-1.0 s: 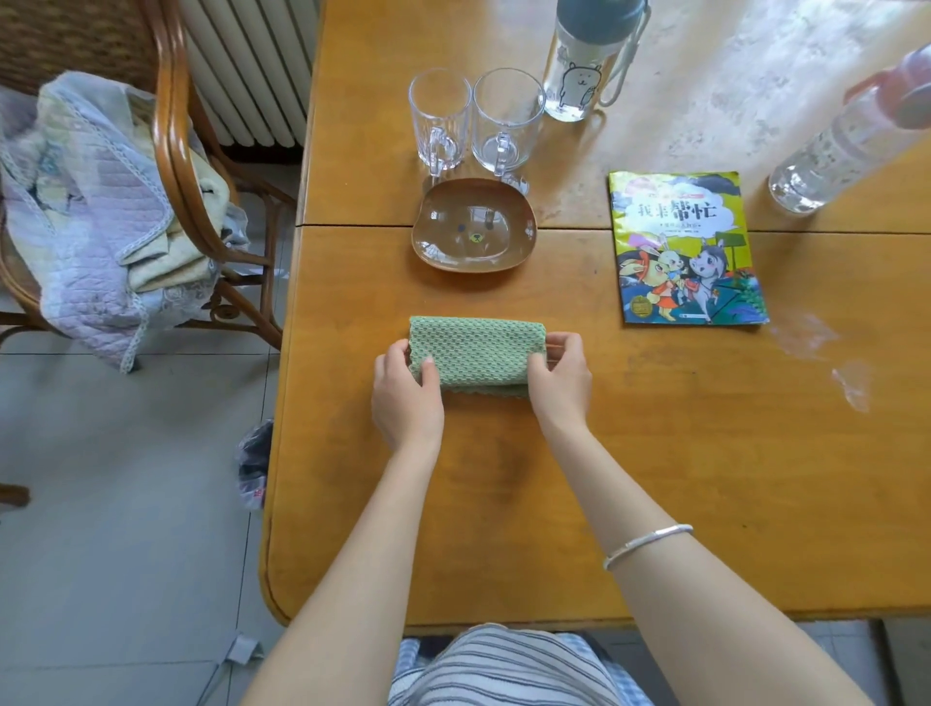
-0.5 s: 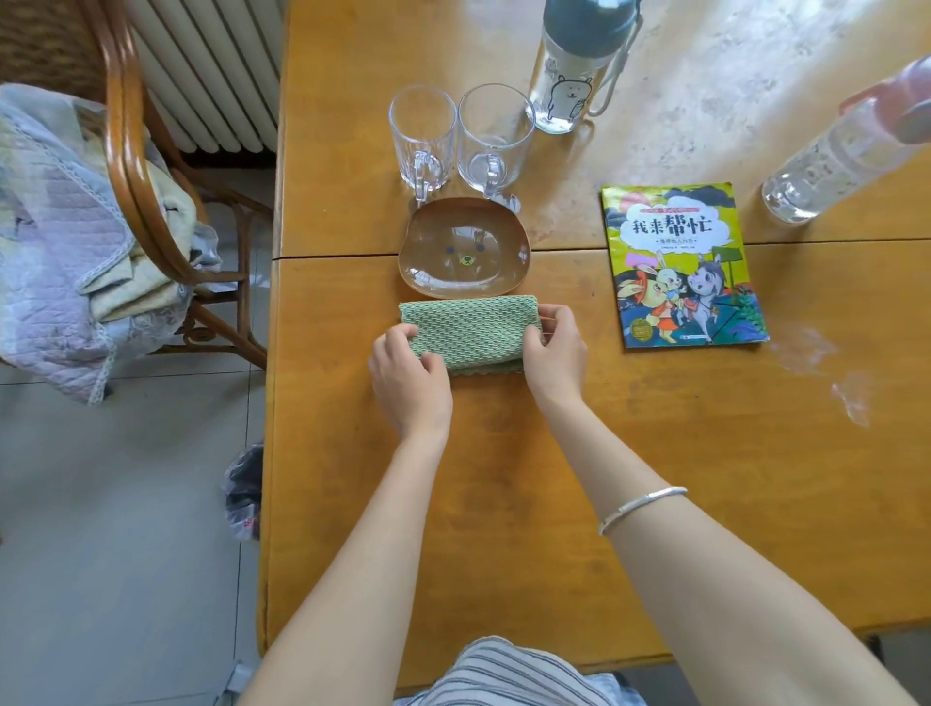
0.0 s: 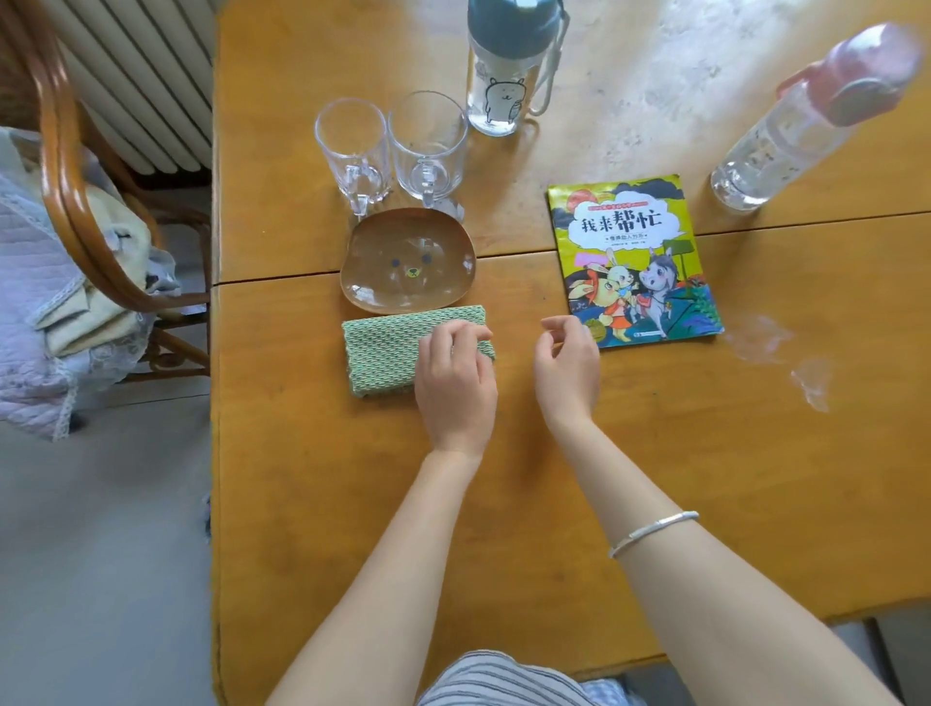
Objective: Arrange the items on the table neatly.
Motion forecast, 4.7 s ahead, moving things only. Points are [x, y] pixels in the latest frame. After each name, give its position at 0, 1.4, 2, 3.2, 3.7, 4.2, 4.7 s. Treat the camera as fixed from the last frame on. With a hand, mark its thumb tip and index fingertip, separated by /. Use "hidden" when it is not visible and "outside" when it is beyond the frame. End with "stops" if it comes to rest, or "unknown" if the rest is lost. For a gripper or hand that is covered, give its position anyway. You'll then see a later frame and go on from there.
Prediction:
colorful children's book: [631, 262] [557, 289] stops
clear bottle with pink lid: [803, 128] [803, 128] [803, 128] [668, 88] [630, 89] [605, 76] [601, 70]
clear bottle with blue lid: [509, 58] [509, 58] [509, 58] [509, 58] [509, 58] [505, 39] [503, 40]
left hand: [468, 349]/[483, 337] [545, 370]/[524, 341] [639, 314]/[634, 295] [614, 168]/[618, 127] [539, 133]/[489, 131] [526, 119]/[479, 115] [533, 91]/[464, 85]
right hand: [549, 330]/[543, 322] [593, 356]/[607, 319] [685, 313]/[690, 287] [629, 155]/[667, 128] [599, 156]/[637, 128] [575, 149]/[614, 115] [570, 146]/[609, 111]

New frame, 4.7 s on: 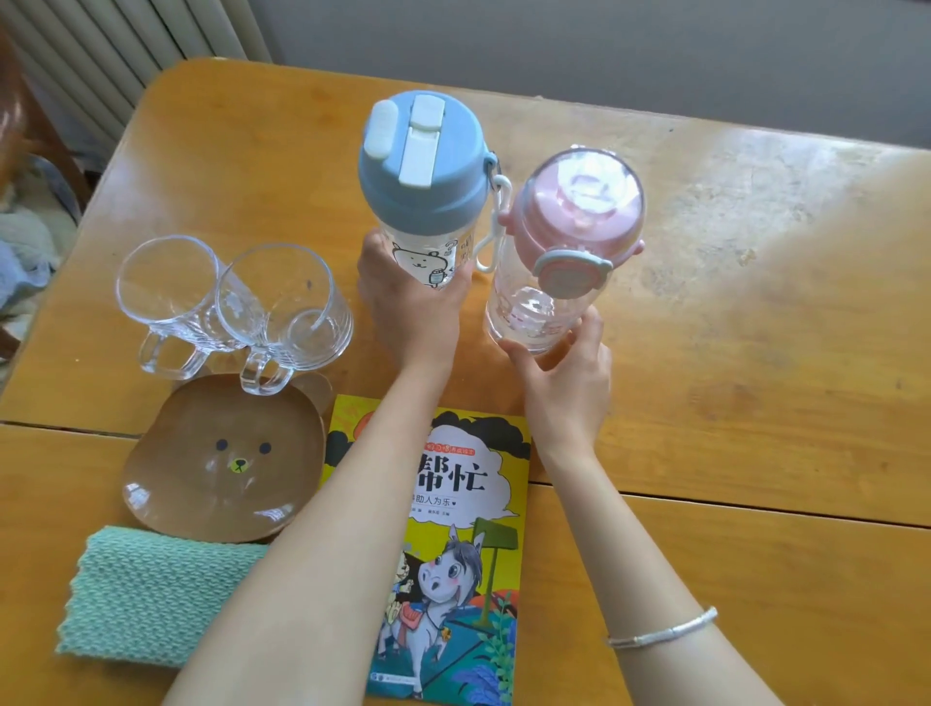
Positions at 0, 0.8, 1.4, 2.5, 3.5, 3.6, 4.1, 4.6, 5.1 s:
clear bottle with pink lid: [560, 253] [558, 266] [567, 313] [561, 327] stops
clear bottle with blue lid: [425, 194] [417, 258] [418, 297] [419, 307] stops
left hand: [469, 254]/[382, 228] [459, 312]/[367, 281] [458, 350]/[360, 309] [487, 553]/[445, 481] [363, 663]/[355, 595] [356, 688]/[347, 607] [222, 666]/[231, 597] [153, 459]/[156, 419] [156, 363]/[178, 352]
right hand: [504, 335]/[572, 297] [493, 334]/[571, 302] [499, 376]/[580, 342] [509, 505]/[508, 440] [403, 689]/[447, 600] [399, 705]/[447, 614] [310, 673]/[336, 591] [228, 461]/[259, 412] [226, 370]/[228, 401]

